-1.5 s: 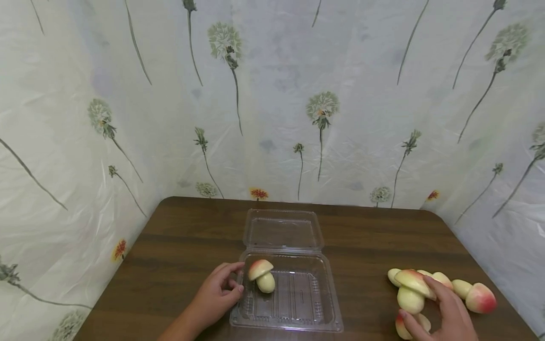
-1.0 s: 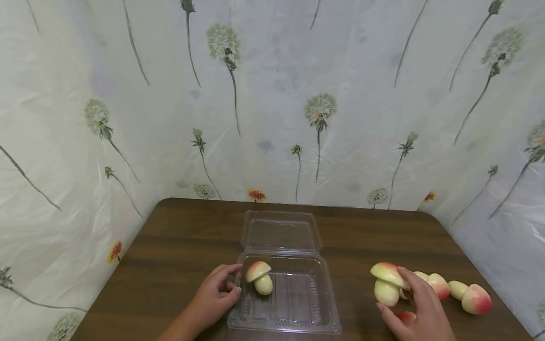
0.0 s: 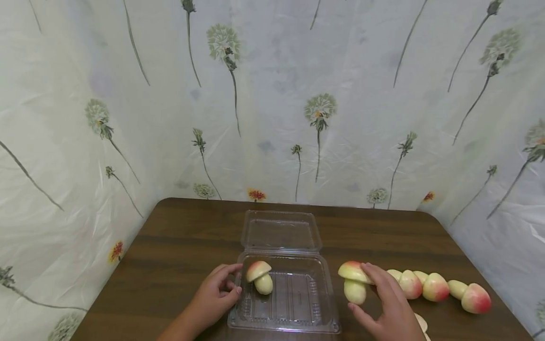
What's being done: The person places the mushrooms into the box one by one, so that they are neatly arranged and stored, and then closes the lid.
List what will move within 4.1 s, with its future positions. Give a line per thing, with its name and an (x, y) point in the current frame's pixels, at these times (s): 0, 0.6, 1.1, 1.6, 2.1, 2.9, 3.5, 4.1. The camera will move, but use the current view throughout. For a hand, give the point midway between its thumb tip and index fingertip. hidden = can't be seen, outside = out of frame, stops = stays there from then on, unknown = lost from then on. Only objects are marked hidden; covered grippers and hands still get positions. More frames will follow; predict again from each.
red-capped toy mushroom: (355, 280) (345, 277) (338, 271) (328, 269) (320, 269) (308, 267) (300, 265) (294, 263)
right hand: (364, 279) (353, 275) (346, 271) (337, 270) (329, 268) (317, 267) (310, 265) (303, 262)

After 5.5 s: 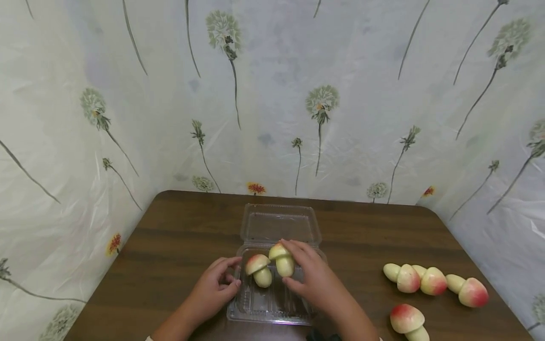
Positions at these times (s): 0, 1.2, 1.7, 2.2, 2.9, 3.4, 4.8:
red-capped toy mushroom: (282, 259) (281, 266) (281, 268) (281, 270) stops
right hand: (292, 256) (291, 262) (291, 265) (292, 267) (292, 269) stops

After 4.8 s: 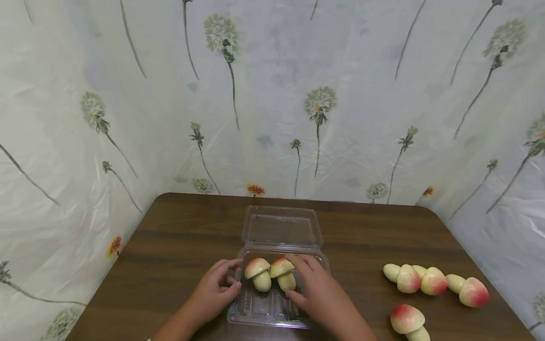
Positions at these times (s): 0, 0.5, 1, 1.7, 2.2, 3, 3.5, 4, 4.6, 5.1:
right hand: (296, 270) (302, 279) (309, 289) (336, 294) (346, 296) (365, 300) (374, 303) (386, 307) (395, 312) (405, 312)

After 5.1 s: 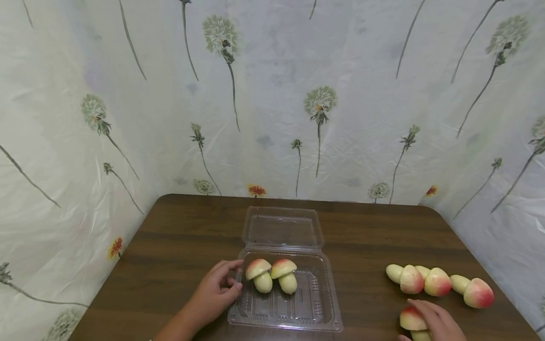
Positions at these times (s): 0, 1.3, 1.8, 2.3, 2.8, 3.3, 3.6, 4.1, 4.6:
red-capped toy mushroom: (415, 323) (412, 325) (410, 325) (408, 324) (397, 321) (390, 321) (388, 321) (381, 311) (374, 301)

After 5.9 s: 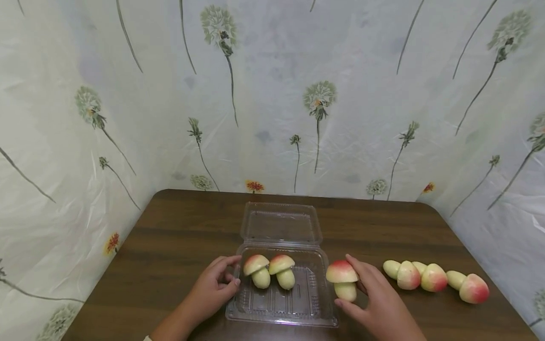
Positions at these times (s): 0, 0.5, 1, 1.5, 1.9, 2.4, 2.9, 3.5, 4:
red-capped toy mushroom: (343, 279) (335, 278) (326, 275) (320, 273) (315, 270) (312, 270) (309, 270) stops
right hand: (347, 273) (340, 272) (332, 271) (326, 268) (322, 266) (318, 264) (315, 264) stops

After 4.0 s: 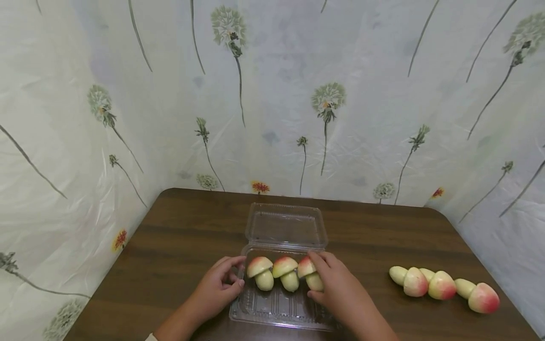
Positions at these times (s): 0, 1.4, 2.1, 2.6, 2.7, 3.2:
right hand: (317, 268) (317, 268) (316, 266) (322, 263) (326, 262) (344, 258)

